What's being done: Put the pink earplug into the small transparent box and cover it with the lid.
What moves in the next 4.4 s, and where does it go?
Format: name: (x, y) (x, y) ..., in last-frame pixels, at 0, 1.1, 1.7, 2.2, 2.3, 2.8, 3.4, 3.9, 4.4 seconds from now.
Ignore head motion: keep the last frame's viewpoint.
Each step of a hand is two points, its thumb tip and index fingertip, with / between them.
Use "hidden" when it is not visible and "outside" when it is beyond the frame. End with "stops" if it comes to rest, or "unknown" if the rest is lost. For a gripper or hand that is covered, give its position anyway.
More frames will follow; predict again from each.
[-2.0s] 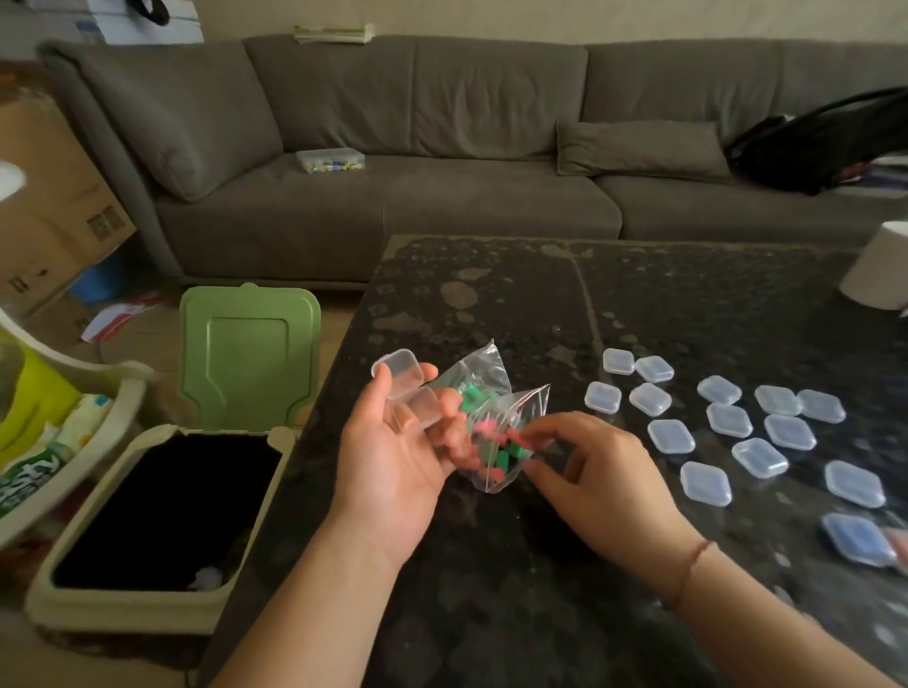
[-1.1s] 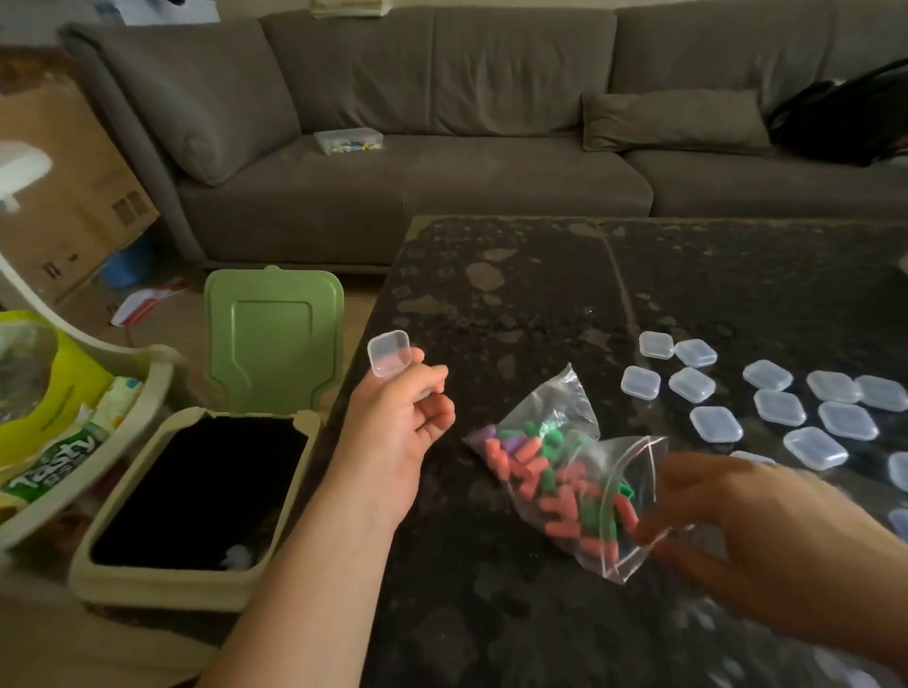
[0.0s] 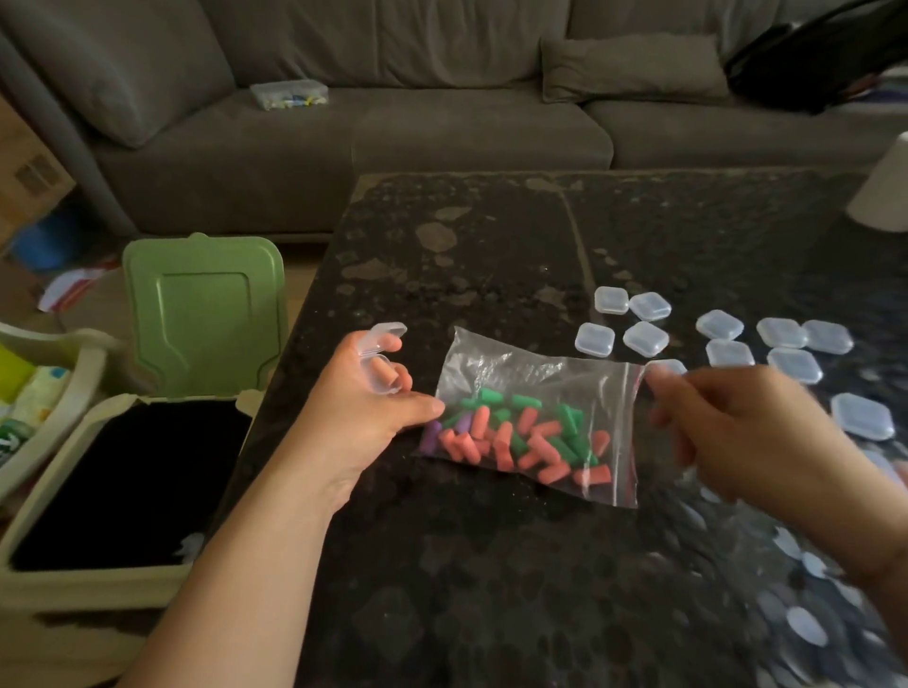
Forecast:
clear zip bag of earplugs: (529, 423) (539, 432) (524, 425) (511, 428) (511, 425) (512, 424) (517, 428) (493, 428) (485, 423)
small transparent hinged box: (379, 355) (400, 368) (406, 369) (398, 374) (401, 376) (387, 369) (418, 372) stops
left hand: (444, 406)/(413, 334) (457, 416)/(433, 339) (465, 422)/(437, 335) (443, 435)/(435, 344) (446, 434)/(435, 346) (429, 424)/(419, 345) (460, 450)/(439, 355) (465, 454)/(437, 359) (446, 441)/(431, 353)
right hand: (637, 365)/(647, 421) (608, 467)/(554, 452) (527, 464)/(517, 435) (516, 463)/(509, 431) (513, 468)/(500, 424) (556, 435)/(520, 402) (535, 471)/(518, 446) (481, 445)/(510, 431) (479, 445)/(459, 421)

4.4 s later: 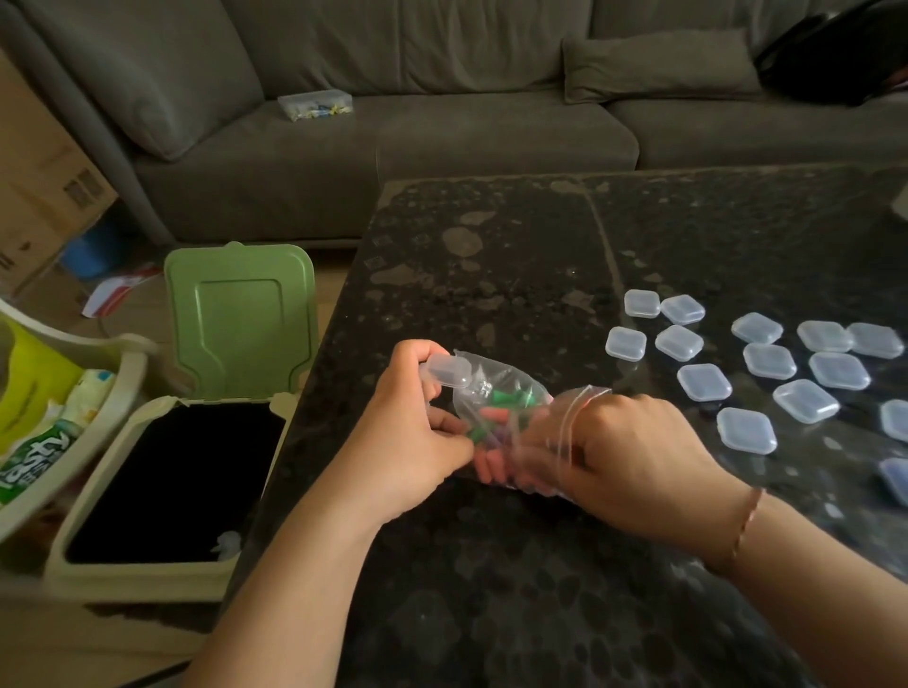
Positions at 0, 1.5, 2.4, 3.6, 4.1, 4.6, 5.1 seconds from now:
clear zip bag of earplugs: (518, 428) (522, 421) (530, 428) (548, 425) (556, 426) (600, 404) (566, 360)
small transparent hinged box: (445, 373) (472, 394) (486, 396) (499, 404) (500, 404) (494, 377) (483, 370)
left hand: (477, 445)/(462, 358) (503, 450)/(482, 371) (513, 459)/(503, 379) (536, 440)/(508, 373) (527, 442)/(505, 371) (534, 398)/(506, 354) (451, 330)/(535, 364)
right hand: (516, 451)/(491, 426) (503, 438)/(525, 421) (499, 469)/(517, 424) (524, 429)/(565, 416) (539, 430)/(543, 423) (693, 377)/(688, 363) (514, 400)/(527, 380)

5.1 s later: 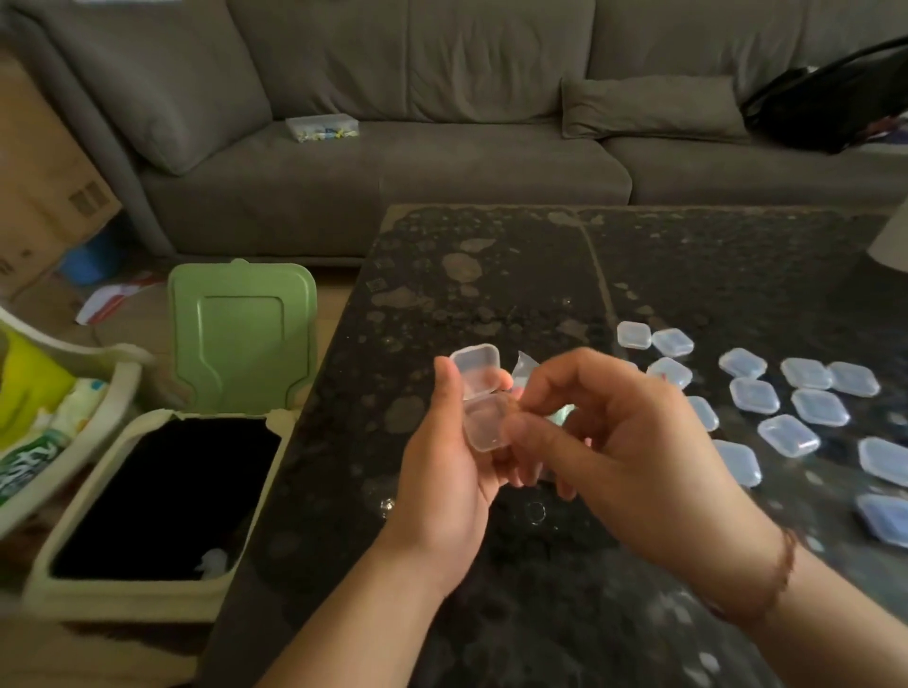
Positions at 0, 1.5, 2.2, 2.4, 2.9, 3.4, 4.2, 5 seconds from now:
small transparent hinged box: (482, 397) (321, 342) (511, 421) (524, 422) (565, 446) (545, 436) outside outside
pale pink foam earplug: hidden (445, 433) (579, 428) (584, 425) (553, 462) (538, 445) (902, 456) outside
left hand: (454, 358)/(532, 393) (287, 314)/(372, 327) (481, 374)/(570, 415) (485, 374)/(574, 406) (535, 392)/(615, 429) (514, 418)/(570, 398) (651, 502)/(625, 415) (608, 507)/(627, 476)
right hand: (514, 429)/(525, 409) (441, 451)/(472, 443) (579, 459)/(585, 445) (591, 441)/(589, 427) (557, 448)/(547, 440) (545, 478)/(529, 423) (854, 484)/(835, 407) (725, 488)/(726, 447)

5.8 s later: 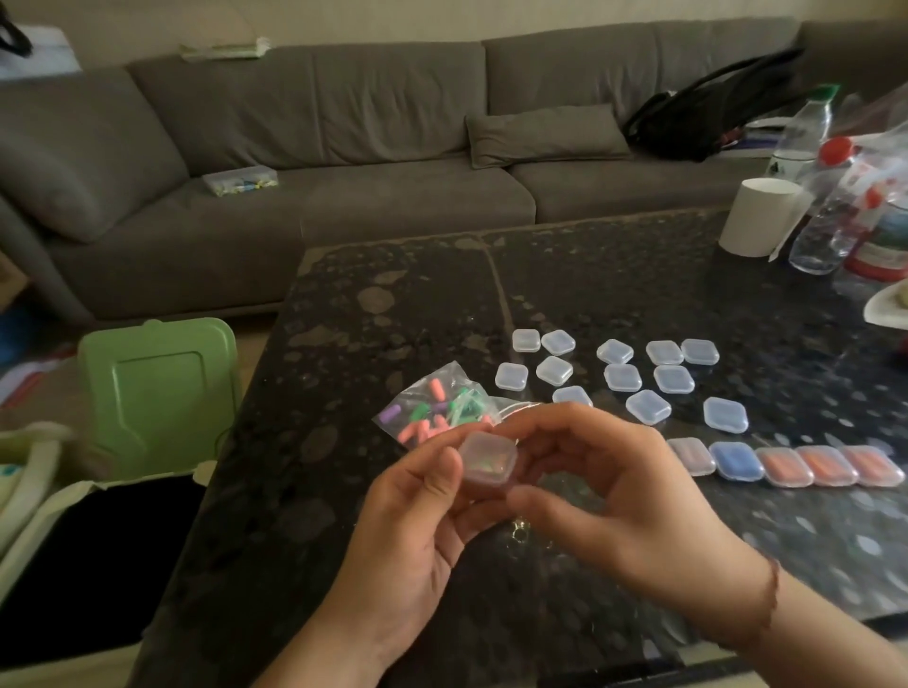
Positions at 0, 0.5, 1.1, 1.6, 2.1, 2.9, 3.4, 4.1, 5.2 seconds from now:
small transparent hinged box: (487, 461) (496, 466) (496, 464) (488, 467) (489, 458) (482, 468) (487, 459) (488, 473) (388, 444)
left hand: (470, 442)/(507, 430) (487, 461)/(518, 447) (487, 461)/(522, 439) (501, 479)/(508, 451) (480, 456)/(497, 421) (496, 490)/(489, 437) (453, 438)/(482, 411) (500, 483)/(506, 451) (377, 404)/(427, 429)
right hand: (504, 497)/(504, 439) (524, 486)/(531, 469) (514, 471)/(516, 432) (518, 462)/(524, 462) (507, 470)/(502, 441) (506, 476)/(516, 474) (506, 472)/(501, 432) (517, 477)/(523, 479) (471, 456)/(471, 452)

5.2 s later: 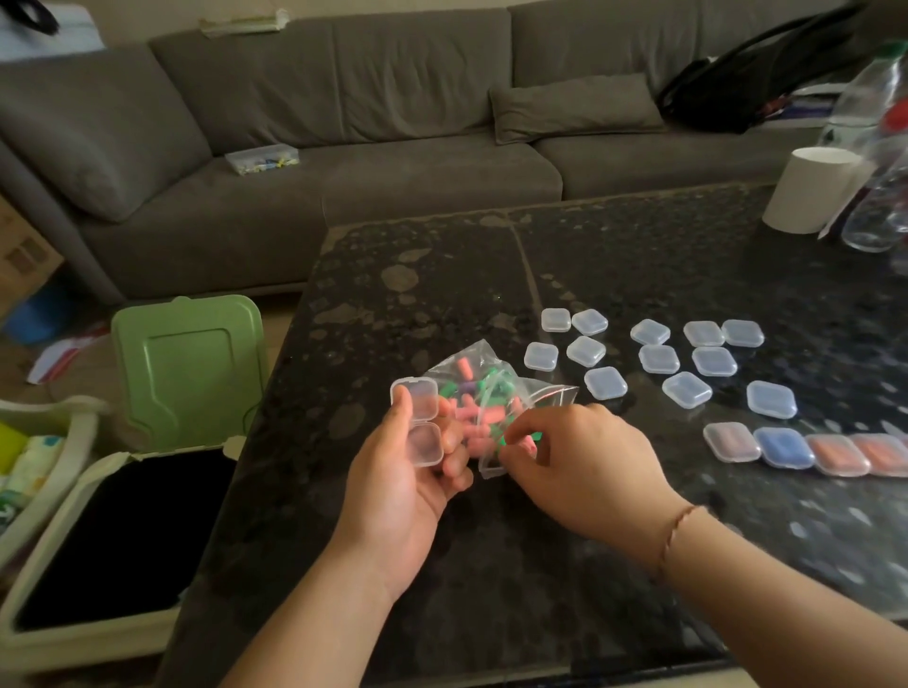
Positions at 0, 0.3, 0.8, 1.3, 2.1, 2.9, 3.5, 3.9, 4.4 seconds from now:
small transparent hinged box: (420, 421) (432, 428) (472, 442) (436, 446) (449, 449) (485, 466) (508, 482) (622, 437) (687, 437)
pink foam earplug: hidden hidden (474, 467) (435, 475) (448, 476) (479, 471) (501, 485) (613, 440) (669, 439)
pink foam earplug: hidden hidden hidden hidden (506, 446) (491, 467) (574, 450) (627, 439) (682, 438)
left hand: (408, 381)/(459, 407) (427, 390)/(476, 415) (445, 413)/(517, 404) (409, 414)/(477, 430) (414, 419)/(483, 413) (469, 431)/(514, 406) (528, 457)/(535, 408) (499, 443)/(532, 415) (509, 451)/(540, 448)
right hand: (503, 436)/(501, 432) (534, 424)/(538, 423) (475, 484)/(464, 476) (529, 428)/(534, 430) (501, 447)/(522, 479) (493, 503)/(495, 489) (505, 474)/(523, 489) (624, 458)/(630, 431) (698, 411)/(707, 398)

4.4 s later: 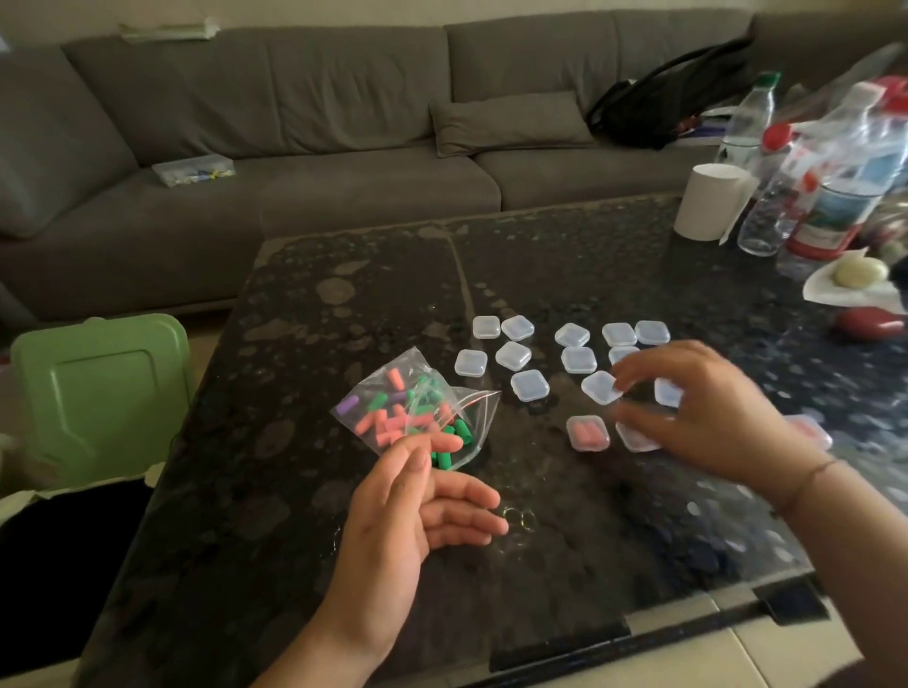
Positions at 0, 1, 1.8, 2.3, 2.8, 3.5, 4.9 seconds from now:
small transparent hinged box: (668, 393) (474, 477) (458, 470) (461, 469) (355, 445) (376, 453) (333, 454)
pink foam earplug: hidden hidden hidden hidden hidden (459, 438) (338, 479)
left hand: (423, 456)/(459, 451) (487, 492)/(511, 461) (467, 487)/(494, 461) (473, 481)/(498, 458) (353, 402)/(412, 423) (343, 410)/(424, 404) (290, 419)/(361, 420)
right hand: (606, 406)/(614, 394) (484, 478)/(490, 455) (484, 460)/(492, 473) (484, 459)/(496, 470) (457, 432)/(450, 429) (461, 431)/(468, 436) (413, 435)/(414, 430)

